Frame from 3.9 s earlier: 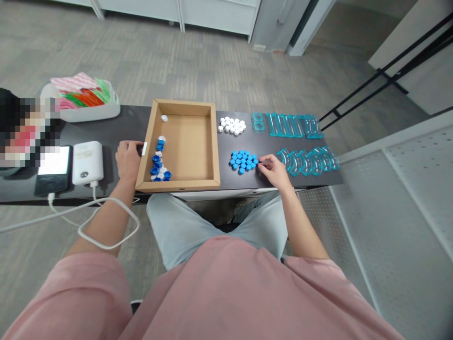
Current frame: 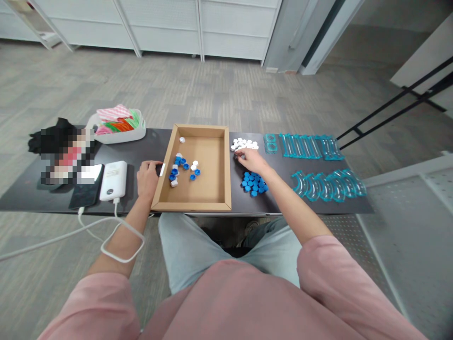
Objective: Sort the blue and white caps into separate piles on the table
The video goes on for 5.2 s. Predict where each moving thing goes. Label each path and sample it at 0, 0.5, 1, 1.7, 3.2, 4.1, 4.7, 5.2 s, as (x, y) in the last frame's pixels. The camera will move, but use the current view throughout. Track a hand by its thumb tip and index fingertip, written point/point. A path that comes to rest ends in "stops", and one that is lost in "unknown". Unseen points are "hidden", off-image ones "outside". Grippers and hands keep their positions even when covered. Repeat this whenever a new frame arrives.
blue cap: (197, 172) (197, 172) (203, 177) (252, 170) hidden hidden hidden hidden
white cap: (193, 167) (193, 167) (193, 167) (193, 167) (193, 170) (249, 151) stops
blue cap: (193, 178) (193, 178) (193, 178) (193, 178) (193, 178) (193, 178) (185, 185) (249, 161)
right hand: (240, 158)/(233, 156) (205, 167)/(201, 167) (204, 180)/(200, 179) (250, 171)/(249, 168) (194, 171)/(191, 169) (244, 153)/(240, 148) (188, 187)/(183, 187) (246, 163)/(249, 162)

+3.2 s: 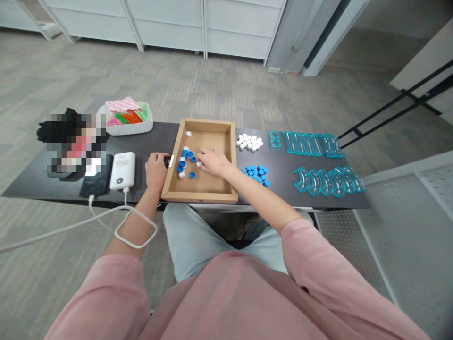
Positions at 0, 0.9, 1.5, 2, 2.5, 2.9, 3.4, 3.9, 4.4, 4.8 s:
white cap: (200, 163) (254, 147) (254, 149) (254, 149) (254, 149) (254, 149) (254, 149) (254, 149) hidden hidden
blue cap: (192, 175) (192, 175) (192, 177) (255, 155) (259, 165) (258, 166) hidden hidden hidden hidden
white cap: (182, 175) (182, 175) (182, 175) (182, 175) (182, 175) (182, 175) (182, 175) (198, 170) (254, 156) (253, 149)
right hand: (200, 164)/(197, 162) (249, 148)/(245, 144) (195, 179)/(190, 180) (251, 158)/(254, 156) (257, 164)/(257, 163) (256, 164)/(253, 161) (190, 174)/(186, 173) (199, 172)/(195, 172) (254, 158)/(250, 155) (251, 153)/(245, 147)

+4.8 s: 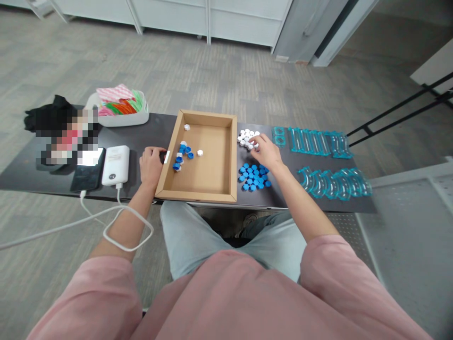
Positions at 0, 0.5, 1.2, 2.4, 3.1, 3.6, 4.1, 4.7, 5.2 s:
white cap: (200, 152) (199, 154) (259, 151) (256, 149) stops
blue cap: (190, 155) (190, 155) (190, 155) (220, 161) (256, 163) (253, 166) hidden hidden hidden
white cap: hidden hidden hidden (191, 159) (191, 159) (191, 159) (191, 159) (200, 160) (262, 149)
right hand: (254, 150)/(248, 143) (200, 158)/(196, 156) (260, 156)/(257, 151) (221, 164)/(213, 162) (258, 164)/(255, 162) (253, 163)/(247, 164) (206, 158)/(203, 156) (203, 162)/(201, 160) (261, 153)/(267, 148)

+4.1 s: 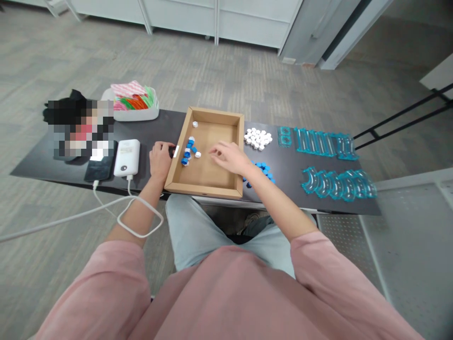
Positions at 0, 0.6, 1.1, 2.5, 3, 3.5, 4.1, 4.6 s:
white cap: (198, 155) (207, 156) (267, 149) stops
blue cap: (194, 150) (194, 150) (194, 150) (280, 169) (273, 171) stops
blue cap: (187, 155) (187, 155) (187, 155) (187, 155) (187, 155) (188, 155) (283, 165) (280, 177)
right hand: (213, 154)/(209, 152) (210, 158)/(209, 156) (266, 152)/(272, 147) (276, 171)/(277, 168) (272, 165)/(269, 160) (191, 158)/(185, 156) (276, 169)/(278, 164) (276, 178)/(278, 175)

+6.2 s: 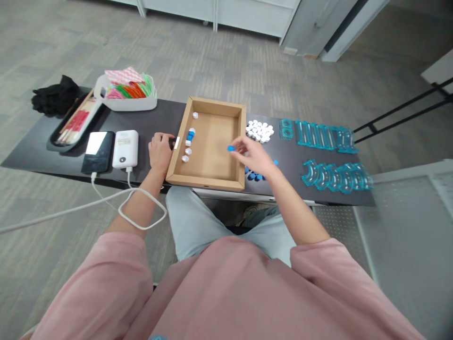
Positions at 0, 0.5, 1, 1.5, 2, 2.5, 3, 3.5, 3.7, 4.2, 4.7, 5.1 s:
blue cap: (231, 148) (286, 173) (277, 169) hidden hidden hidden hidden hidden hidden hidden hidden hidden
white cap: (188, 151) (188, 151) (188, 151) (188, 151) (188, 151) (191, 159) (195, 162) (277, 146) (273, 143) (273, 139) (273, 135) hidden
white cap: (185, 159) (185, 159) (185, 159) (185, 159) (185, 159) (185, 159) (185, 159) (185, 159) (185, 159) (185, 159) (187, 165) (257, 138)
right hand: (230, 153)/(230, 149) (283, 179)/(283, 171) (270, 179)/(272, 161) (247, 180)/(259, 153) (231, 159)/(229, 148) (195, 160)/(190, 159) (197, 165)/(190, 165) (274, 148)/(277, 147) (271, 146)/(274, 145) (258, 142)/(257, 140) (188, 167)/(186, 165) (252, 145)/(255, 140)

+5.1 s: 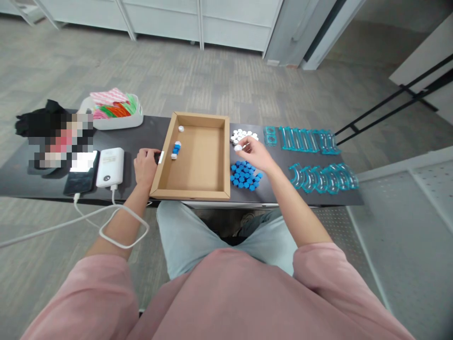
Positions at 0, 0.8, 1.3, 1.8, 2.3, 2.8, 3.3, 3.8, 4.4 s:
white cap: (238, 147) (256, 148) stops
white cap: (173, 156) (173, 156) (173, 156) (173, 161) (231, 141) (235, 141) (237, 146) stops
blue cap: (175, 151) (175, 151) (175, 151) (175, 151) (175, 151) (175, 151) (176, 155) (210, 160) (258, 169)
right hand: (236, 154)/(239, 148) (255, 153)/(259, 152) (199, 154)/(197, 150) (175, 166)/(171, 163) (230, 146)/(228, 142) (234, 144)/(230, 139) (175, 158)/(174, 155) (207, 164)/(207, 162) (259, 167)/(257, 166)

